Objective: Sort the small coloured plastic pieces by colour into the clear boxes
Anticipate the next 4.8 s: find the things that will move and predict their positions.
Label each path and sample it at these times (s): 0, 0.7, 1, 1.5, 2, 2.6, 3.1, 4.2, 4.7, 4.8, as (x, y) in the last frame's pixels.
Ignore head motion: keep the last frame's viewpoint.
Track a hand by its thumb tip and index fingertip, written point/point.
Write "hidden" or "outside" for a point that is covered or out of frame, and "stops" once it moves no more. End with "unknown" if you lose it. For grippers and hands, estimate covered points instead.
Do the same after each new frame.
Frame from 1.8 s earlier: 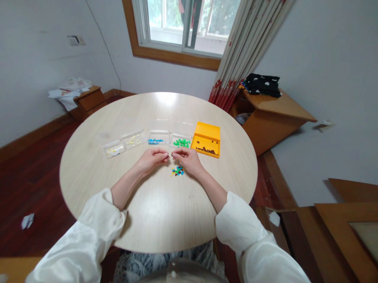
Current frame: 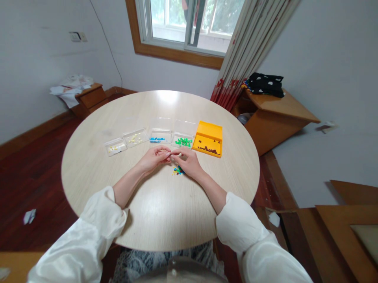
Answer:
small dark brown plastic piece: hidden hidden hidden hidden hidden (197, 137) (213, 135) hidden hidden hidden
left hand: (172, 154)/(170, 153) (172, 154)/(169, 152) (172, 154)/(169, 153) (172, 155)/(169, 154) (172, 155)/(168, 154) (171, 151)/(167, 155) (173, 153)/(170, 157) (179, 168)/(181, 170) (174, 157)/(172, 156) (173, 155)/(169, 154)
right hand: (171, 156)/(169, 155) (170, 157)/(167, 155) (171, 157)/(168, 156) (170, 157)/(169, 157) (169, 158)/(169, 158) (197, 139)/(195, 139) (215, 136)/(211, 134) (207, 138)/(204, 136) (180, 161)/(179, 162) (179, 166)/(178, 166)

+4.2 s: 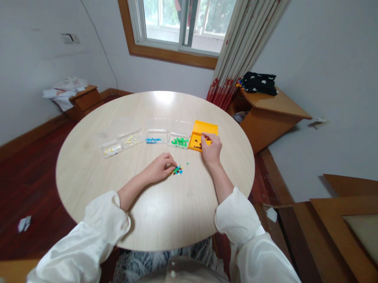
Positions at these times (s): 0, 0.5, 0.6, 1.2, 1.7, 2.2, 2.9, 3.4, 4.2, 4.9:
small blue plastic piece: hidden hidden hidden (176, 167) (176, 164) (172, 157) (149, 136) hidden hidden hidden
left hand: (176, 168)/(178, 170) (170, 157)/(169, 156) (170, 155)/(166, 154) (167, 148)/(162, 153) (162, 157)/(163, 153) (173, 157)/(168, 162) (149, 137)/(149, 141) (149, 134)/(152, 135) (167, 141)/(172, 145) (171, 170)/(173, 167)
right hand: (203, 137)/(200, 135) (177, 160)/(175, 162) (176, 165)/(175, 166) (179, 169)/(176, 169) (178, 165)/(176, 166) (174, 158)/(174, 159) (176, 153)/(175, 154) (177, 153)/(175, 154) (171, 154)/(170, 154) (198, 138)/(198, 137)

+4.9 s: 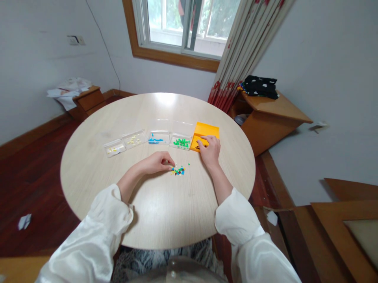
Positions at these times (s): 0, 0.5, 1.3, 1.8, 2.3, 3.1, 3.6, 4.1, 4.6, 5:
small blue plastic bead: (173, 168) (173, 164) (168, 152) (152, 139) hidden hidden hidden hidden hidden hidden
small dark brown plastic bead: hidden hidden (173, 165) (173, 165) (171, 165) (175, 158) (204, 137) hidden hidden hidden
left hand: (173, 170)/(175, 168) (172, 166)/(172, 165) (169, 154)/(167, 156) (152, 139)/(153, 141) (152, 140)/(153, 140) (156, 141)/(156, 143) (165, 148)/(162, 153) (171, 159)/(169, 162) (172, 170)/(170, 170) (171, 165)/(170, 167)
right hand: (200, 140)/(199, 139) (198, 141)/(197, 138) (196, 141)/(196, 139) (195, 141)/(194, 140) (172, 165)/(170, 167) (177, 159)/(175, 159) (205, 139)/(204, 138) (205, 139)/(204, 135) (202, 140)/(201, 136) (199, 142)/(198, 138)

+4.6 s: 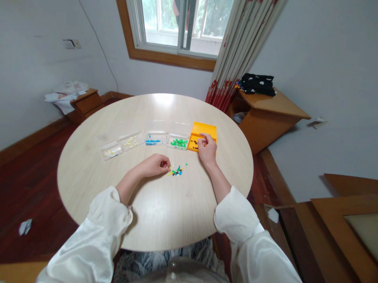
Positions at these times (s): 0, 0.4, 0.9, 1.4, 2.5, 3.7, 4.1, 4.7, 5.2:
small yellow plastic piece: (169, 167) (170, 165) (136, 141) hidden hidden hidden hidden hidden hidden
small pale cream plastic piece: hidden hidden hidden hidden (172, 164) (174, 155) stops
left hand: (170, 170)/(168, 171) (169, 166)/(168, 167) (136, 141)/(137, 142) (109, 142)/(110, 143) (107, 142)/(108, 142) (177, 158)/(175, 161) (175, 158)/(173, 160) stops
right hand: (199, 140)/(198, 135) (196, 141)/(195, 137) (194, 142)/(193, 138) (183, 151)/(180, 152) (174, 167)/(172, 168) (174, 155)/(173, 158) (172, 158)/(172, 160) (173, 156)/(171, 156) (174, 156)/(171, 154)

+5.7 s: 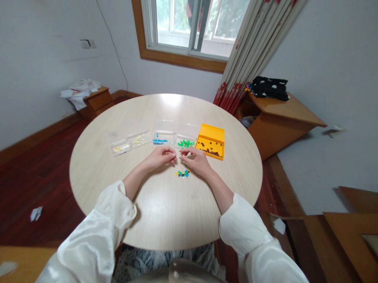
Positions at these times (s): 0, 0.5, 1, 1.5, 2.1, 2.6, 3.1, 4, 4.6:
small pale cream plastic piece: (176, 156) (136, 133) hidden hidden hidden hidden hidden hidden hidden
small pale cream plastic piece: hidden hidden hidden (181, 153) (180, 153) (179, 153) (179, 154) (172, 147) (140, 139)
left hand: (178, 156)/(174, 156) (137, 134)/(137, 135) (136, 136)/(137, 135) (157, 140)/(158, 142) (182, 154)/(180, 160) (181, 156)/(180, 158) (181, 156)/(180, 157) (172, 149)/(170, 151) (139, 140)/(139, 142)
right hand: (180, 157)/(178, 153) (182, 155)/(179, 154) (182, 155)/(179, 154) (182, 155)/(179, 151) (179, 156)/(177, 152) (179, 155)/(177, 150) (180, 156)/(178, 150) (180, 158)/(178, 159) (180, 173)/(178, 174)

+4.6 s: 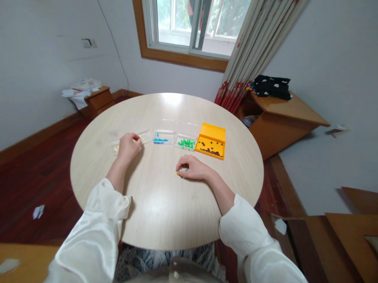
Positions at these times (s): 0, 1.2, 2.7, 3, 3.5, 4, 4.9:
small yellow plastic bead: (177, 173) (179, 159) (166, 146) (132, 136) hidden hidden hidden
small green plastic piece: hidden (179, 169) (179, 169) (179, 169) (179, 169) (177, 168) (186, 149)
left hand: (139, 140)/(140, 141) (170, 150)/(170, 154) (164, 149)/(162, 154) (130, 138)/(129, 143) (120, 144)/(116, 148) (121, 147)/(118, 149) (167, 149)/(161, 155)
right hand: (180, 173)/(178, 174) (179, 158)/(179, 159) (183, 159)/(180, 160) (183, 159)/(180, 160) (184, 166)/(179, 170) (181, 169)/(176, 171) (188, 152)/(184, 152)

